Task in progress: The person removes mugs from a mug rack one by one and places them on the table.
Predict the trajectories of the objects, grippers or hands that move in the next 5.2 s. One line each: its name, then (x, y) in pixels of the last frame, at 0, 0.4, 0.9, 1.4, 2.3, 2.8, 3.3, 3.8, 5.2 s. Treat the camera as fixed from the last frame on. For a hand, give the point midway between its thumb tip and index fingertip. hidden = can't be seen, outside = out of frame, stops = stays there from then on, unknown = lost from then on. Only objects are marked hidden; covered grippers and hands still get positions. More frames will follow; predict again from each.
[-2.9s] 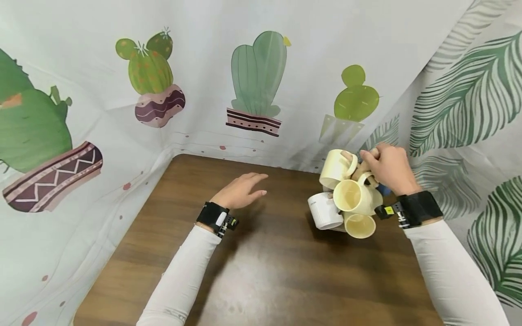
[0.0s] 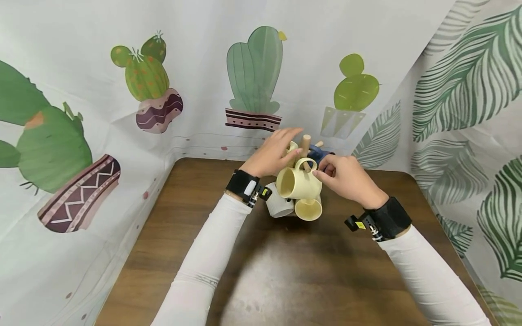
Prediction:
yellow mug: (299, 184) (299, 184) (299, 184) (299, 185) (300, 186) (300, 186) (302, 187) (302, 202) (251, 242)
right hand: (313, 173) (315, 166) (306, 160) (299, 162) (296, 167) (298, 168) (304, 170) (313, 185) (258, 270)

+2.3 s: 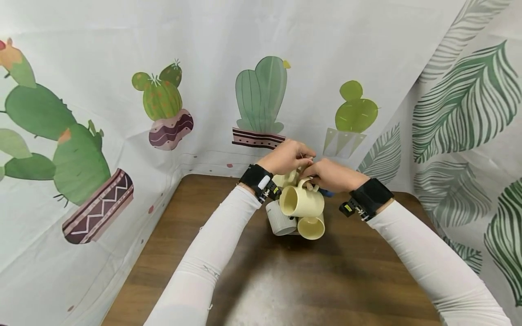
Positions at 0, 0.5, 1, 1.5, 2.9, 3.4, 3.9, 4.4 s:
yellow mug: (302, 201) (302, 201) (304, 202) (304, 215) (253, 255) (248, 260) (247, 265) (247, 267)
right hand: (299, 182) (300, 184) (306, 185) (314, 199) (260, 283) (244, 290) stops

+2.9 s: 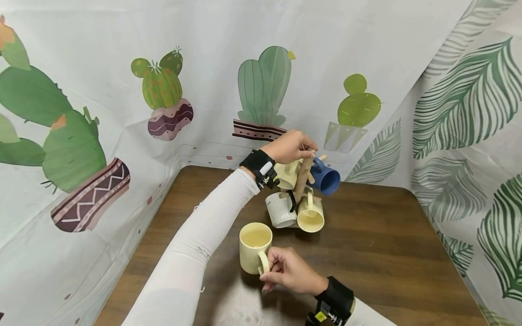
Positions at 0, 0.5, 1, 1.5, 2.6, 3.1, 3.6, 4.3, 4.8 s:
yellow mug: (255, 248) (249, 253) (249, 257) (248, 259) (249, 255) (249, 259) (248, 265) stops
right hand: (262, 276) (245, 282) (243, 284) (242, 286) (244, 286) (243, 293) (241, 302) (254, 282) (309, 210)

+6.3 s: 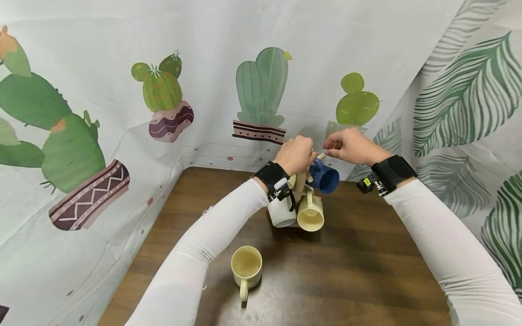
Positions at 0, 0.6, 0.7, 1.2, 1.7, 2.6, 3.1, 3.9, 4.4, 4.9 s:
wooden mug rack: (300, 183) (298, 180) (297, 180) (297, 175) stops
blue mug: (325, 177) (320, 177) (319, 178) (311, 184) (300, 186) (300, 186) (300, 186) (309, 187) (314, 194) (313, 205)
pale yellow mug: (291, 180) (291, 174) (290, 173) (309, 157) (322, 166) (318, 170) stops
right hand: (323, 151) (321, 153) (319, 154) (319, 152) (317, 156) (307, 165) (305, 168) (306, 170) (309, 178) (317, 197)

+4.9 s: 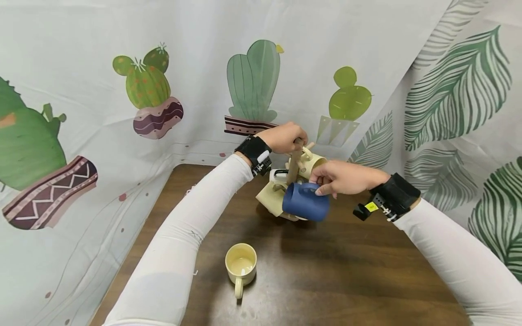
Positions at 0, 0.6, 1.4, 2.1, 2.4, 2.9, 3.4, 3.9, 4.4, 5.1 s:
blue mug: (307, 202) (294, 219) (285, 243) (283, 254) (280, 259) (278, 261) (278, 265) stops
right hand: (311, 194) (311, 226) (291, 269) (277, 281) (275, 285) (271, 291) (271, 300) (271, 302) (282, 285) (308, 213)

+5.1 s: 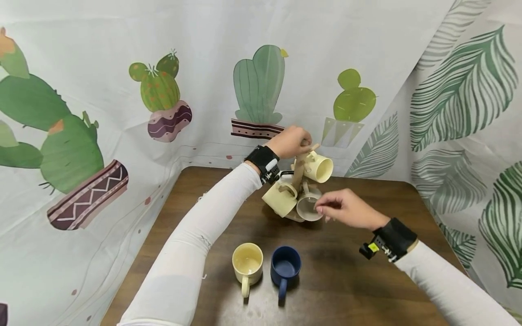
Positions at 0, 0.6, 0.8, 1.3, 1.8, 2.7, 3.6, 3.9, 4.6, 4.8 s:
pale yellow mug: (318, 168) (318, 168) (318, 168) (316, 168) (312, 177) (298, 184) stops
right hand: (313, 212) (315, 178) (316, 173) (323, 166) (325, 162) (313, 160) (295, 166) stops

